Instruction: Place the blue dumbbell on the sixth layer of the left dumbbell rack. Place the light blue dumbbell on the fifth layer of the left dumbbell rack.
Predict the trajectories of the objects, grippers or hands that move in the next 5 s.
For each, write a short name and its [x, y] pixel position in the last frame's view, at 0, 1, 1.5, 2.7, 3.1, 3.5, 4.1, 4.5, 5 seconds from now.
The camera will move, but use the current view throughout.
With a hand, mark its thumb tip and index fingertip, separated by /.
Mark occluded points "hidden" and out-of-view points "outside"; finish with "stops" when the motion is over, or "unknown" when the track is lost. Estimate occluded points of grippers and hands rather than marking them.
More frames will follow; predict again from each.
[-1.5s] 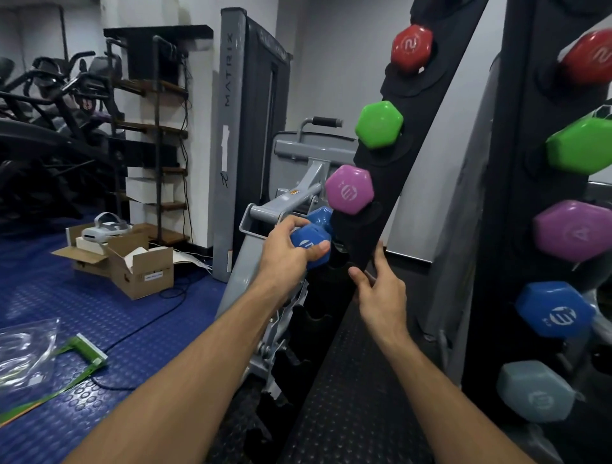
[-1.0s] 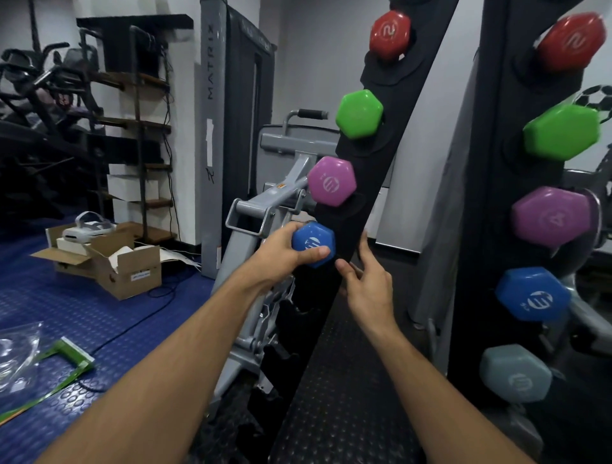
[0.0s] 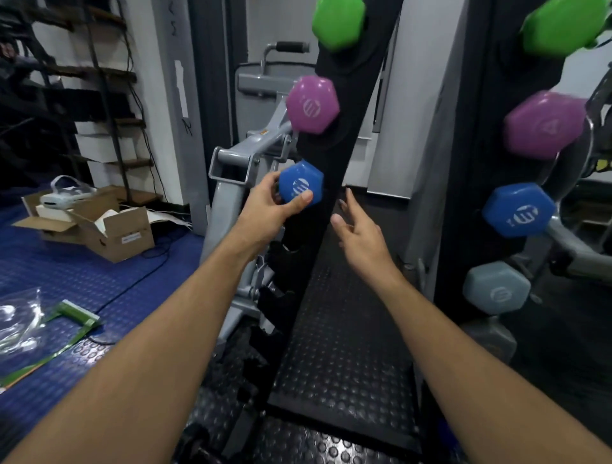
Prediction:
light blue hex dumbbell: hidden outside outside outside [351, 399] [316, 349] [217, 268] [235, 226] [269, 229]
left hand: [307, 198]/[297, 180] outside outside [348, 439]/[339, 453] [333, 387]/[327, 387] [297, 352]/[296, 344] [193, 280]/[188, 272] [237, 232]/[218, 233] [290, 228]/[264, 224]
right hand: [333, 216]/[348, 187] outside outside outside [371, 389]/[373, 399] [340, 329]/[341, 338] [321, 249]/[325, 244] [313, 235]/[319, 227] [316, 240]/[316, 234]

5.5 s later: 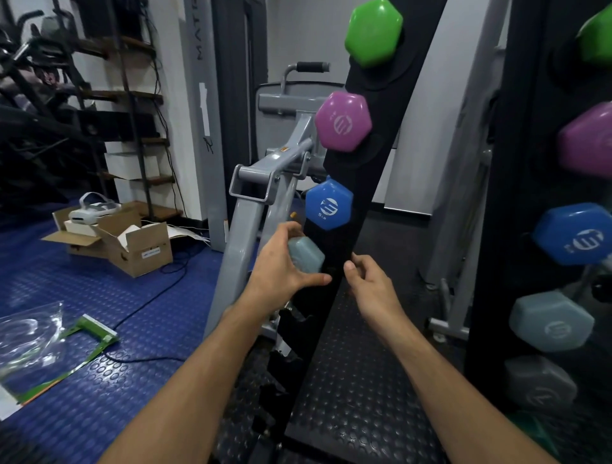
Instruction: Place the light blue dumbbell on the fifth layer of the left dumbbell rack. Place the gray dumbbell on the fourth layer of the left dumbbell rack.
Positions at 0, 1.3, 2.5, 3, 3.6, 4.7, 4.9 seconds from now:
light blue hex dumbbell: [305, 254] [311, 271] stops
gray hex dumbbell: outside outside outside outside outside [276, 393] [252, 376]
left hand: [331, 279]/[302, 228] [314, 289]/[287, 271] outside outside outside [260, 360]/[252, 354] [242, 344]/[226, 342]
right hand: [348, 261]/[345, 253] [355, 295]/[363, 276] outside outside [340, 463]/[352, 462] [309, 343]/[307, 358] [290, 350]/[297, 351]

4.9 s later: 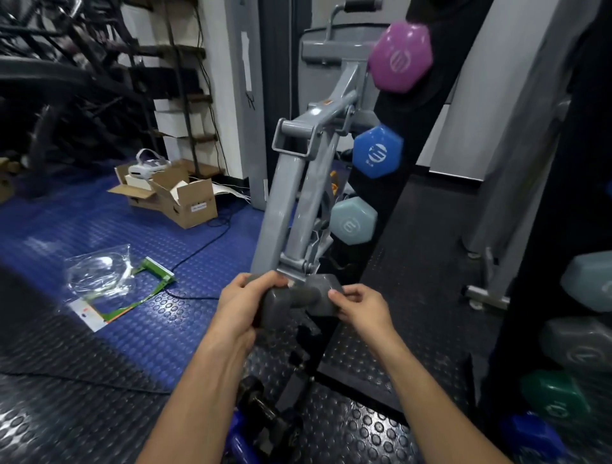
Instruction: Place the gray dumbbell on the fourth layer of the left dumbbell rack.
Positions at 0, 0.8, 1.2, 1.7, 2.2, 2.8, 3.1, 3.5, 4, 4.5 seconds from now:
gray hex dumbbell: [301, 298] [298, 253] [304, 248] [309, 244] [325, 239] [333, 249] [336, 253] [340, 261] [342, 266] [340, 267]
left hand: [288, 278]/[274, 277] [292, 272]/[285, 263] [299, 261]/[296, 259] [311, 253]/[304, 252] [330, 253]/[316, 244] [343, 274]/[324, 233] [343, 278]/[327, 225] [351, 267]/[330, 234] [351, 268]/[331, 232] [351, 268]/[338, 239]
right hand: [329, 291]/[335, 294] [298, 254]/[296, 258] [329, 268]/[324, 270] [355, 257]/[379, 236] [359, 256]/[376, 232] [360, 257]/[376, 230] [363, 258]/[376, 230] [364, 260]/[378, 230] stops

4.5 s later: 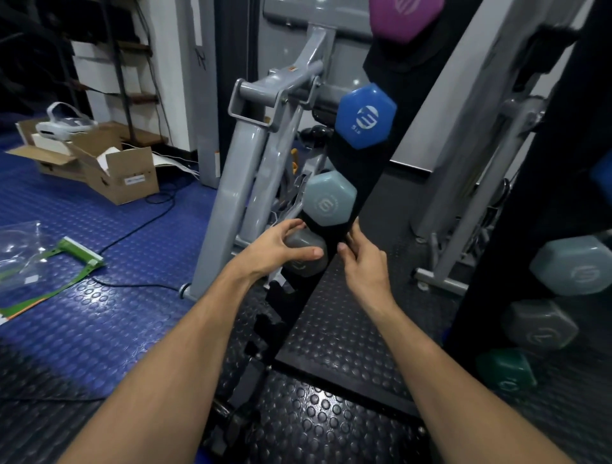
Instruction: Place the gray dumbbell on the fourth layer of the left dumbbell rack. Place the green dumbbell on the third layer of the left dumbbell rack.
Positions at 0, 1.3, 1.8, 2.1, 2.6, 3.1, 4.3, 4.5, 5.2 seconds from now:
dark green hex dumbbell: hidden outside outside outside outside [305, 426] [225, 307] [225, 273] [272, 259]
left hand: [326, 252]/[307, 219] [210, 452]/outside outside outside outside [300, 415]/[282, 429] [239, 297]/[219, 306] [244, 267]/[225, 280] [290, 271]/[261, 269]
right hand: [340, 245]/[353, 213] [275, 449]/[279, 449] outside outside outside [326, 399]/[335, 407] [311, 283]/[329, 272] [304, 275]/[318, 264] [317, 279]/[320, 261]

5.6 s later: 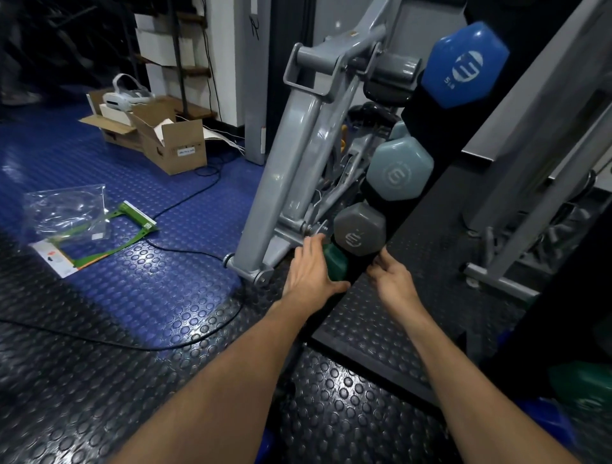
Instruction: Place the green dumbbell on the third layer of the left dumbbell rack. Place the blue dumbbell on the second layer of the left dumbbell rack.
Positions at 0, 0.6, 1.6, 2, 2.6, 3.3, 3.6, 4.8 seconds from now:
royal blue hex dumbbell: [264, 446] [264, 446] [264, 446] [243, 421] [229, 427] [273, 369] [268, 330] [288, 277]
left hand: [352, 286]/[325, 241] [349, 285]/[326, 248] [253, 354]/[234, 361] [232, 390]/[217, 387] [229, 395]/[201, 403] [254, 355]/[242, 356] [247, 317]/[241, 323] [282, 281]/[271, 292]
right hand: [365, 265]/[371, 240] [363, 279]/[373, 251] [293, 408]/[299, 403] [264, 431]/[271, 443] [240, 455]/[256, 447] [290, 383]/[310, 371] [302, 335]/[312, 332] [333, 321]/[331, 303]

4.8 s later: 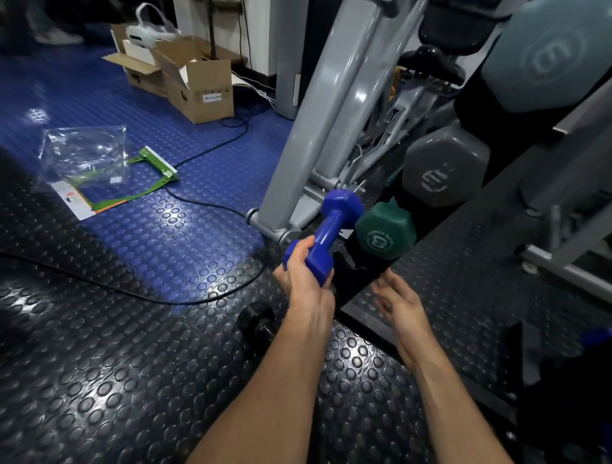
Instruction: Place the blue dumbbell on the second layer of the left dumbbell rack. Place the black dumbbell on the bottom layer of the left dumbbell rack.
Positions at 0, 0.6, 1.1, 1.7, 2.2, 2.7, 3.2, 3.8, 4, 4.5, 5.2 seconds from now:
royal blue hex dumbbell: [326, 232] [350, 241] [350, 268] stops
black hex dumbbell: [266, 331] [266, 331] [266, 331] [278, 342] [280, 346] [298, 333] [282, 323] [305, 257] [316, 258] [325, 257] [333, 296]
left hand: [316, 238]/[301, 251] [367, 269]/[336, 243] [354, 285]/[326, 236] [268, 303]/[254, 309] [274, 308]/[250, 311] [274, 309]/[270, 330] [256, 319]/[257, 330] [285, 258]/[289, 269] [303, 254]/[299, 267] [326, 265]/[303, 267] [339, 310]/[312, 265]
right hand: [375, 294]/[375, 271] [376, 299]/[379, 267] [378, 294]/[381, 267] [317, 353]/[317, 371] [282, 360]/[290, 367] [317, 335]/[336, 330] [311, 306]/[318, 303] [379, 307]/[365, 310] [381, 298]/[364, 298] [374, 295]/[352, 295] [363, 305]/[352, 309]

